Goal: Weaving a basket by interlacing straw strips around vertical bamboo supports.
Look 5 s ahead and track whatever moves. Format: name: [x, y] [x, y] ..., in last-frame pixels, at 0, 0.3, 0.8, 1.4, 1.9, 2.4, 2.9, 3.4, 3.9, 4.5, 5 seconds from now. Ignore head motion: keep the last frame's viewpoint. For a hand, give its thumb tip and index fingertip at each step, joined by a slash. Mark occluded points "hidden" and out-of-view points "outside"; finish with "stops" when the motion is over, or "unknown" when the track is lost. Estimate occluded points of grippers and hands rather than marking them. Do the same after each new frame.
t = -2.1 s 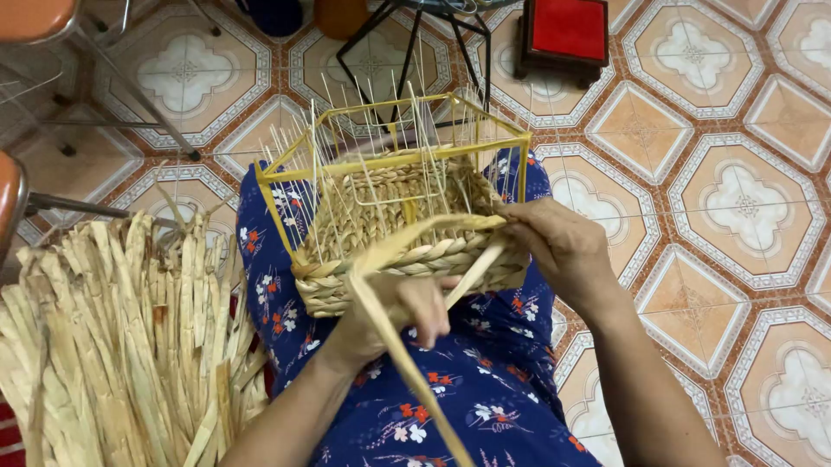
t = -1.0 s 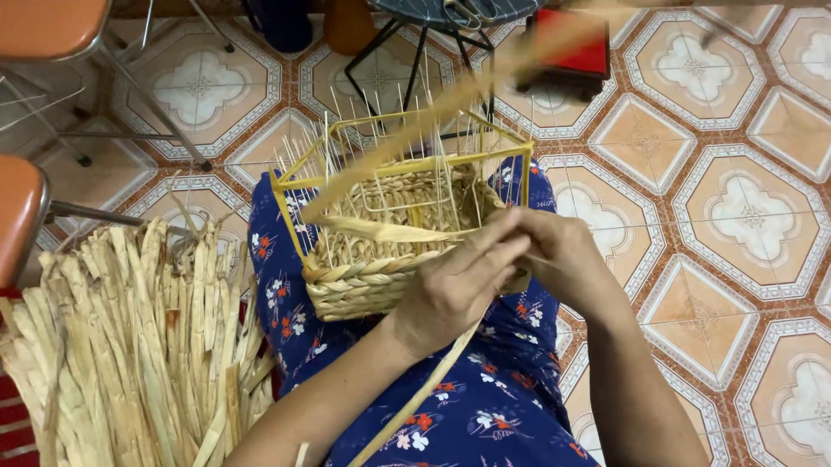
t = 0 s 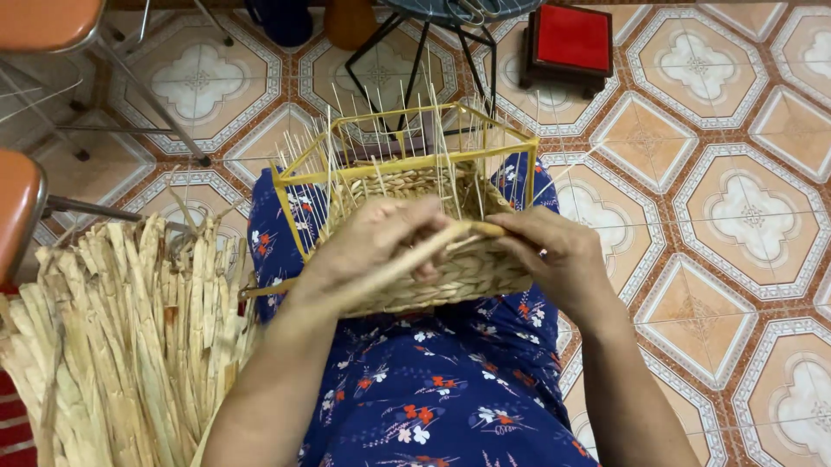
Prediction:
straw strip with brown tip: [390, 272] [501, 103] [323, 235] [306, 266] [376, 193] [438, 329] [287, 283] [256, 353] [220, 370] [260, 362] [287, 356]
pale straw strip: [270, 291] [297, 297] [295, 330] [286, 333] [313, 281] [327, 255] [297, 356] [282, 302] [266, 245] [337, 232] [296, 319]
left hand: [432, 208]/[455, 232] [481, 223]/[487, 192] [440, 241]/[428, 235] [440, 265]/[449, 238] [449, 275]/[464, 235] [500, 269]/[494, 259] [452, 249]/[444, 209] [450, 273]/[435, 214] [412, 249]/[407, 230] [458, 263]/[464, 244] [406, 281]/[422, 238]
right hand: [497, 240]/[493, 216] [511, 225]/[504, 206] [489, 233]/[487, 223] [483, 260]/[473, 219] [487, 222]/[486, 212] [488, 218]/[480, 209] [472, 236]/[464, 213] [481, 210]/[486, 202] [448, 241]/[441, 220] [455, 230]/[452, 223] [483, 211]/[478, 211]

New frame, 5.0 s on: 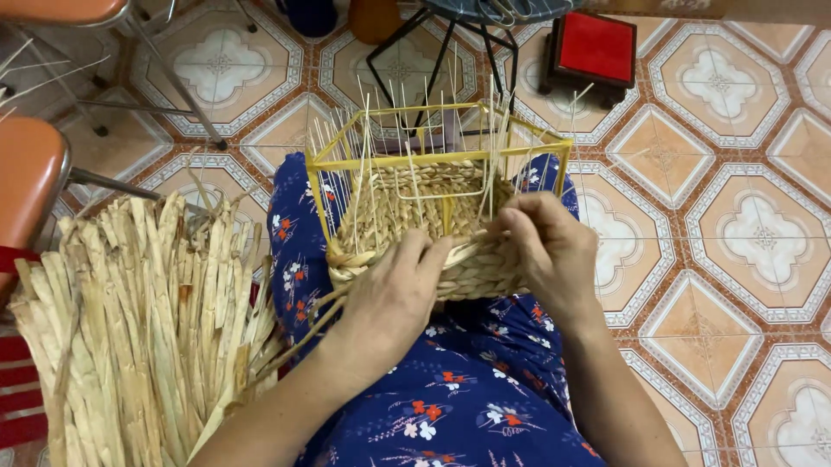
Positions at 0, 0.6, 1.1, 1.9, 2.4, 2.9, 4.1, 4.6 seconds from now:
straw strip with brown tip: [305, 340] [352, 145] [352, 164] [492, 344] [388, 211] [365, 213] [280, 250] [226, 264]
pale straw strip: [325, 302] [316, 330] [376, 355] [395, 320] [395, 320] [395, 320] [409, 307] [351, 239]
left hand: [427, 276]/[448, 234] [441, 275]/[434, 252] [428, 234]/[434, 232] [387, 246]/[374, 244] [351, 227]/[355, 224] [309, 246]/[308, 233] [441, 341]/[415, 224] [345, 218]/[377, 241]
right hand: [509, 213]/[503, 213] [460, 234]/[468, 219] [475, 262]/[458, 225] [473, 224]/[465, 211] [550, 228]/[569, 196] [553, 225]/[539, 208] [485, 292]/[488, 219] [430, 242]/[429, 221]

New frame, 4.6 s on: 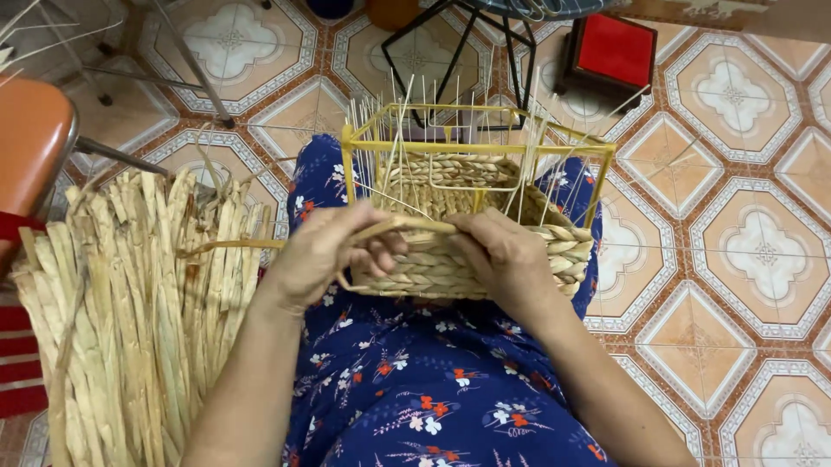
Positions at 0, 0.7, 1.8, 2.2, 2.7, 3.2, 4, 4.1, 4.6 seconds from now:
straw strip with brown tip: [247, 244] [266, 326] [418, 225] [373, 198] [382, 216] [392, 235] [268, 231] [379, 241] [279, 277]
pale straw strip: [377, 230] [362, 210] hidden hidden hidden [386, 264] [378, 248] [381, 239] [396, 194]
left hand: [371, 207]/[399, 233] [455, 252]/[465, 225] [415, 267]/[410, 261] [419, 236]/[415, 200] [384, 215]/[408, 184] [368, 243]/[377, 238] [381, 258]/[372, 267] [317, 219]/[350, 244] [417, 263]/[418, 249]
right hand: [452, 239]/[454, 218] [457, 242]/[447, 222] [443, 230]/[449, 220] [454, 227]/[453, 218] [441, 227]/[436, 211] [433, 229]/[446, 219] [415, 260]/[412, 227] [415, 250]/[417, 232] [423, 229]/[425, 218]

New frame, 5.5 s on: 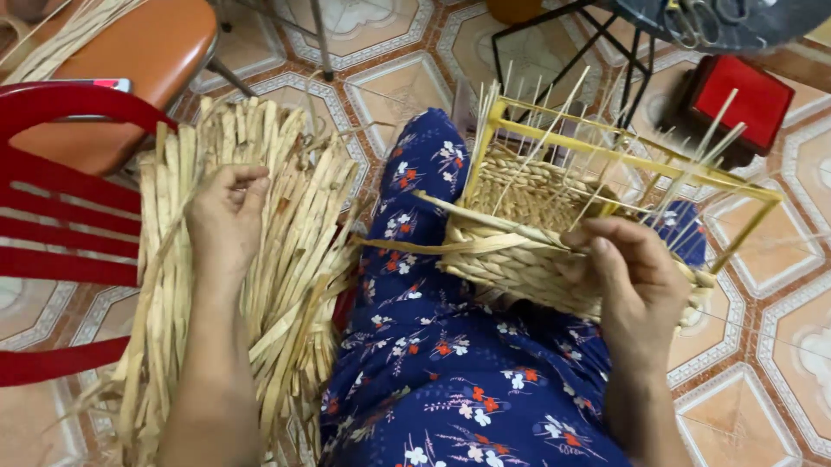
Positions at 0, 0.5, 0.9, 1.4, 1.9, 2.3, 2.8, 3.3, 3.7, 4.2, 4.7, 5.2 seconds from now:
woven straw basket with yellow frame: [584, 221] [582, 220] [598, 212] [597, 222] [600, 222] [602, 220] [605, 221] [602, 217] [604, 223] [598, 226] [606, 223] [606, 222]
long yellow-green straw strip: hidden hidden hidden [199, 259] [246, 236] [303, 208] [305, 194] [317, 180] [287, 177] [288, 186] [270, 246] [273, 232]
straw strip with brown tip: [435, 246] [427, 247] [438, 241] [445, 245] [446, 245] [383, 241] [388, 247] [389, 237] [458, 218] [514, 17] [466, 218] [485, 223]
pale straw strip: [480, 218] [479, 216] [488, 214] [481, 214] [486, 214] [475, 209] [460, 203] [445, 197] hidden hidden hidden hidden
left hand: [264, 177]/[261, 167] [322, 181]/[313, 172] [333, 247]/[317, 236] [150, 162]/[167, 165] unknown
right hand: [598, 241]/[595, 222] [592, 267]/[582, 251] [606, 269]/[597, 255] [623, 270]/[610, 254] [591, 245]/[589, 218] [540, 237]/[547, 231] [532, 263]/[545, 255] [540, 205]/[555, 202] [498, 230]/[506, 209] [524, 214]/[526, 204] [503, 211]/[510, 200] [523, 205]/[530, 192]

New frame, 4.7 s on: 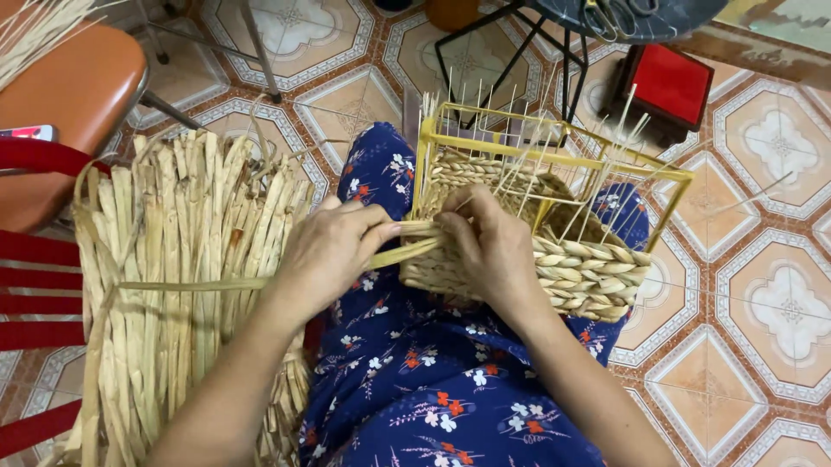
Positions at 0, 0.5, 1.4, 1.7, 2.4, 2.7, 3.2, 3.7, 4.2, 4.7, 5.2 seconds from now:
woven straw basket with yellow frame: [539, 218] [538, 217] [538, 219] [543, 218] [536, 218] [532, 217] [543, 220] [543, 222] [539, 224] [538, 217] [593, 218]
long yellow-green straw strip: [208, 284] [211, 268] [376, 78] [401, 73] [493, 84] [516, 122] [301, 202] [245, 178] [242, 169] [212, 157] [348, 192]
straw strip with brown tip: [409, 228] [427, 232] [367, 274] [368, 277] [372, 282] [372, 282] [372, 282] [374, 277] [380, 239] [402, 220] [420, 185]
left hand: [396, 226]/[382, 213] [416, 253]/[404, 222] [403, 209]/[417, 194] [417, 204]/[441, 182] [384, 210]/[390, 191] [356, 192]/[366, 192] [265, 176]/[279, 172] [408, 249]/[396, 265] [385, 248]/[391, 204] [399, 211]/[398, 205] [347, 139]/[359, 137]
right hand: [443, 218]/[449, 206] [460, 210]/[465, 197] [434, 210]/[445, 196] [431, 212]/[436, 204] [537, 252]/[526, 236] [584, 268]/[574, 253] [567, 272]/[560, 256] [457, 228]/[464, 214] [467, 223]/[469, 208] [418, 219]/[426, 203] [485, 195]/[495, 192]

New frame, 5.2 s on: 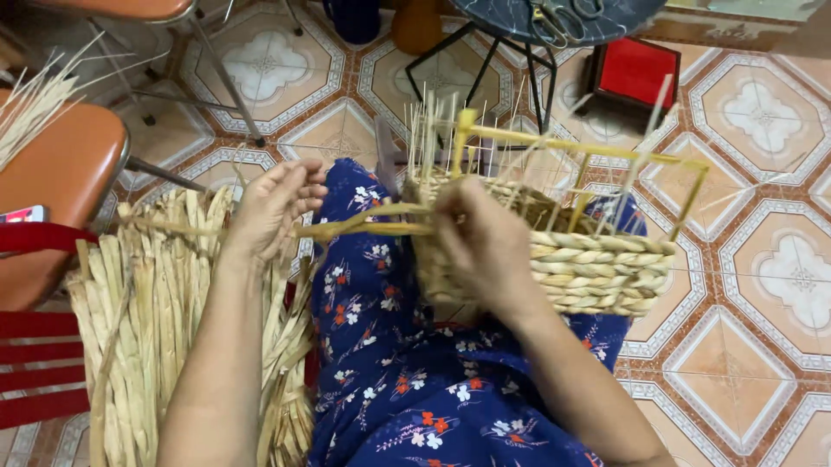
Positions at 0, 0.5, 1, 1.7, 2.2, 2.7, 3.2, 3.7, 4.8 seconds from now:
woven straw basket with yellow frame: [545, 221] [492, 205] [462, 224] [465, 222] [479, 213] [466, 228] [462, 226] [448, 228] [441, 224]
long yellow-green straw strip: [305, 231] [461, 258] [447, 286] [452, 279] [445, 260] [451, 280] [454, 282] [333, 324] [358, 320]
straw strip with brown tip: [370, 214] [517, 191] [538, 234] [523, 239] [575, 186] [581, 182] [584, 183] [671, 223] [550, 247]
left hand: [311, 177]/[324, 172] [329, 165]/[335, 160] [337, 222]/[315, 202] [335, 220]/[312, 197] [408, 186]/[389, 154] [353, 248]/[329, 218] [366, 233]/[347, 207] [590, 237]/[570, 220] [547, 255]/[531, 247]
right hand: [441, 213]/[447, 209] [658, 233]/[685, 238] [607, 262]/[603, 243] [593, 261]/[600, 253] [610, 257]/[609, 254] [611, 258]/[612, 251] [610, 252]/[607, 246] [616, 255]/[612, 252] [582, 251]/[582, 245]

